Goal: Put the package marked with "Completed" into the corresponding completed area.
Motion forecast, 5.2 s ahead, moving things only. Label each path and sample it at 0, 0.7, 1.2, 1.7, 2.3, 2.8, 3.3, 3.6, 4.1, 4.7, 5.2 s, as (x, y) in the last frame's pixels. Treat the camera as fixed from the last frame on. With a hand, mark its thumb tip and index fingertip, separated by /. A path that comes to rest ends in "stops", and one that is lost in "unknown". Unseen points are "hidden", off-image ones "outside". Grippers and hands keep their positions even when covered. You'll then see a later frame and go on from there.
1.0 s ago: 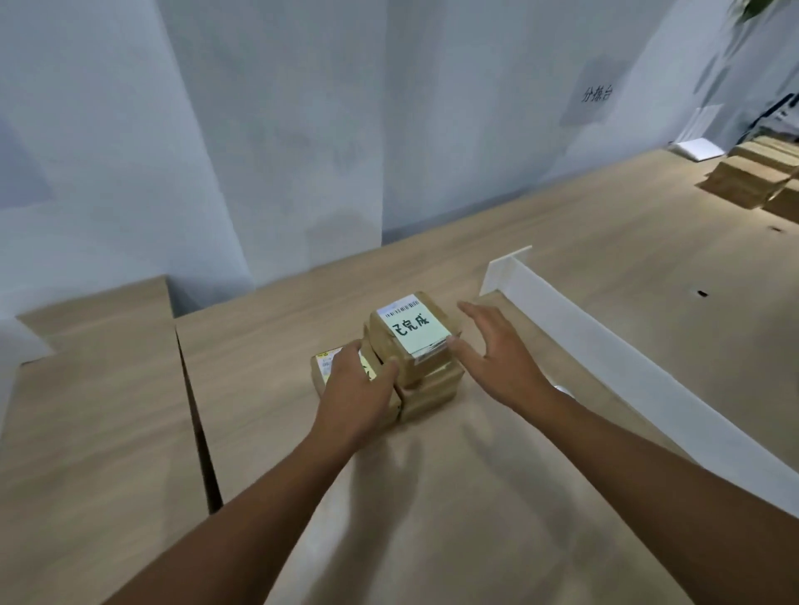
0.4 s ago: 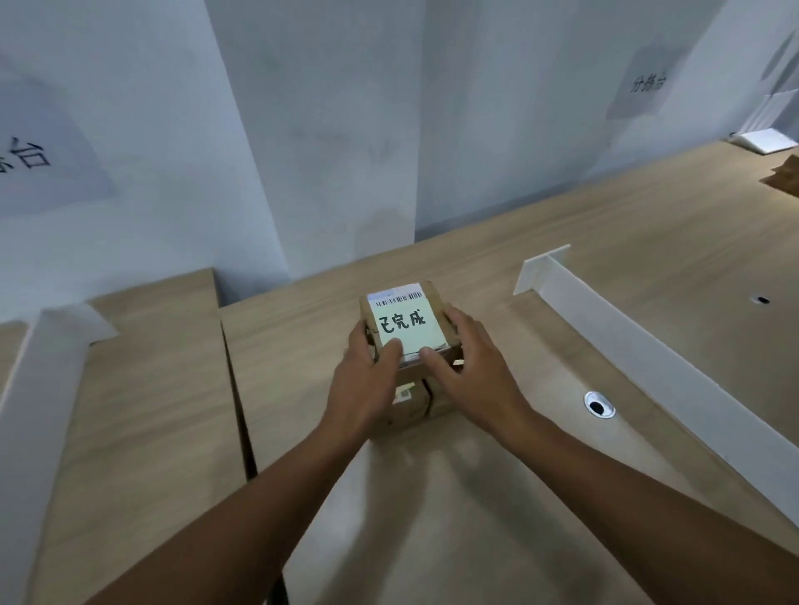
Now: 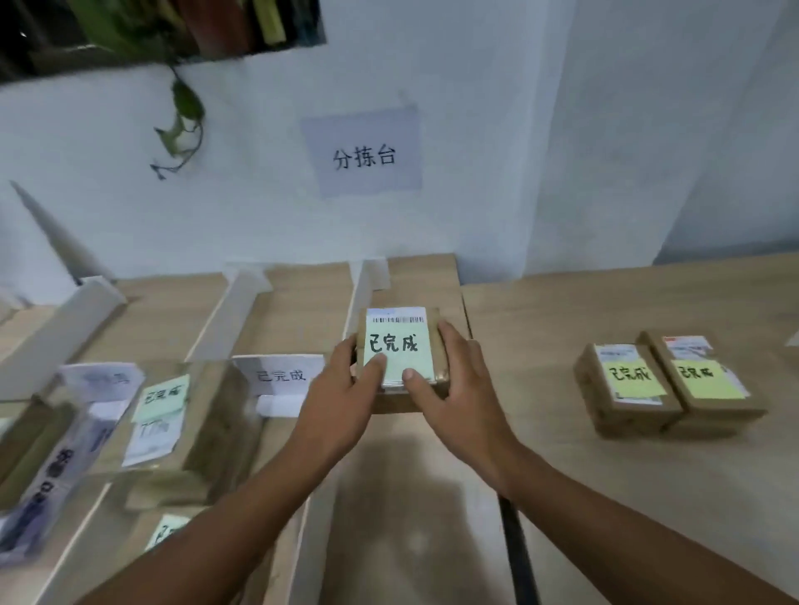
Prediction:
small cardboard box with pale green note: (399, 352) (142, 364) (153, 369) stops
cardboard box with yellow note and red-logo label: (699, 378) (699, 378) (699, 378) (699, 378) (699, 378) (698, 376) (736, 374) (655, 382) (189, 568) outside (121, 602)
left hand: (377, 354)/(372, 331) (106, 366)/(131, 357) (108, 339)/(106, 326) (547, 366)/(525, 352) (620, 379)/(596, 377) (711, 361)/(661, 334) (725, 361)/(719, 328) (636, 377)/(620, 324) outside/(128, 515) outside/(62, 580) (411, 474)/(402, 398)
right hand: (409, 374)/(439, 316) (136, 373)/(181, 325) (196, 373)/(234, 330) (629, 403)/(648, 375) (652, 400)/(663, 383) (729, 371)/(755, 357) (767, 381)/(791, 369) (694, 397)/(740, 345) outside/(181, 530) outside/(118, 585) (527, 520)/(564, 445)

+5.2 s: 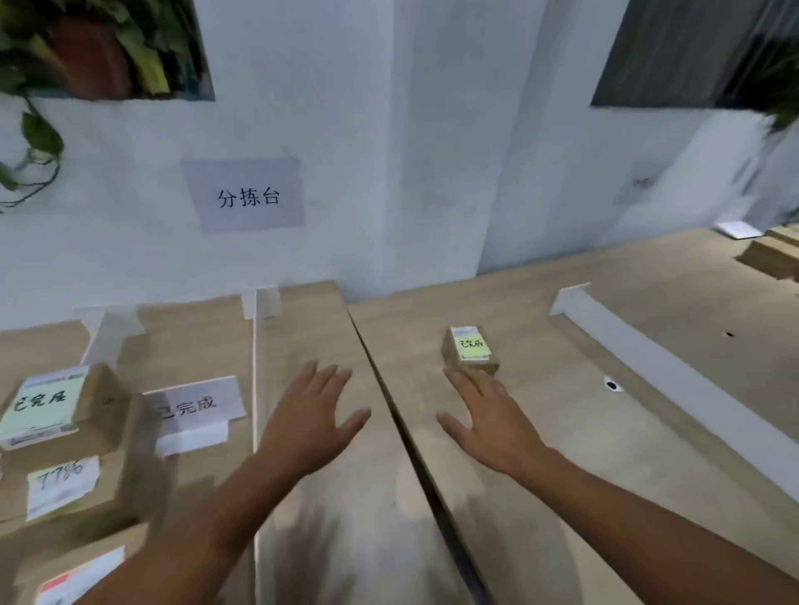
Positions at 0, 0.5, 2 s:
small cardboard box with yellow note and yellow-logo label: (471, 349) (471, 349) (78, 570)
left hand: (366, 405)/(346, 363) (473, 348)/(452, 333) outside
right hand: (441, 409)/(452, 365) (503, 353)/(509, 333) outside/(122, 499)

